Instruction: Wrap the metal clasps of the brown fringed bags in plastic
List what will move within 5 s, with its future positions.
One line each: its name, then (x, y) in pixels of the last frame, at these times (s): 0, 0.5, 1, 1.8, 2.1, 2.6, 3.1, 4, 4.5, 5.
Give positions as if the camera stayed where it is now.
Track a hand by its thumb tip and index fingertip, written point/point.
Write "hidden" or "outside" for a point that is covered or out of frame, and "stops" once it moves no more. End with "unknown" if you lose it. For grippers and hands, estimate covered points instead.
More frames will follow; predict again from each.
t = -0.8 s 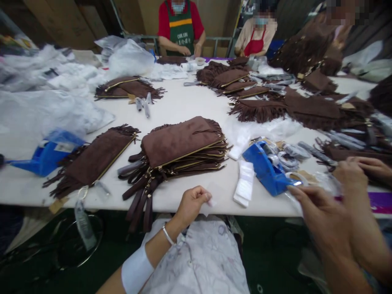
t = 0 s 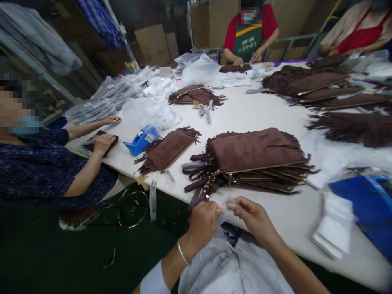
small clear plastic sleeve: (225, 213) (217, 212) (213, 207) (215, 207) (217, 207) (225, 200) (231, 192) (235, 186) (235, 182) (235, 182)
left hand: (222, 210)/(221, 217) (221, 205)/(217, 208) (218, 204)/(214, 206) (220, 205)/(216, 206) (222, 205)/(218, 206) (229, 195)/(227, 198) (233, 183)/(232, 186) (233, 173)/(231, 175) (231, 173)/(233, 175) (232, 172)/(234, 173)
right hand: (232, 205)/(234, 212) (235, 186)/(235, 183) (230, 183)/(232, 190) (229, 182)/(229, 187) (229, 182)/(229, 187) (231, 183)/(232, 189) (239, 186)/(239, 192) (240, 176)/(238, 178) stops

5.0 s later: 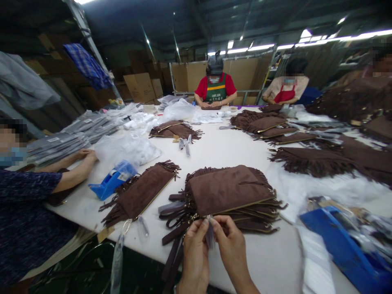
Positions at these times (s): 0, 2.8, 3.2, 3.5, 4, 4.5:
right hand: (214, 222)/(213, 224) outside (309, 278)/(306, 268) (216, 226)/(210, 229) (212, 222)/(207, 224) (212, 220)/(207, 223)

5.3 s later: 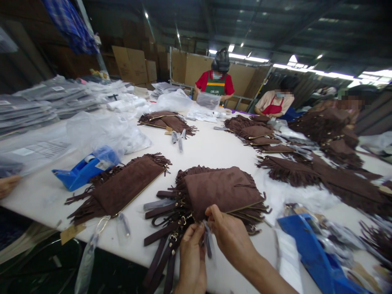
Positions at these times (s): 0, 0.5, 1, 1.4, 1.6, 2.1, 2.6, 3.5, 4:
left hand: (204, 225)/(204, 227) (207, 227)/(206, 224) (206, 227)/(205, 224) (204, 228)/(204, 228) (205, 229)/(204, 228) (206, 230)/(205, 227) (206, 228)/(206, 227) (206, 232)/(207, 227) (207, 231)/(202, 237)
right hand: (216, 224)/(208, 217) (216, 225)/(212, 221) (211, 223)/(213, 226) (210, 226)/(205, 228) (206, 230)/(205, 229) (207, 232)/(207, 232) (209, 232)/(205, 229) (208, 236)/(211, 236) (207, 236)/(211, 237)

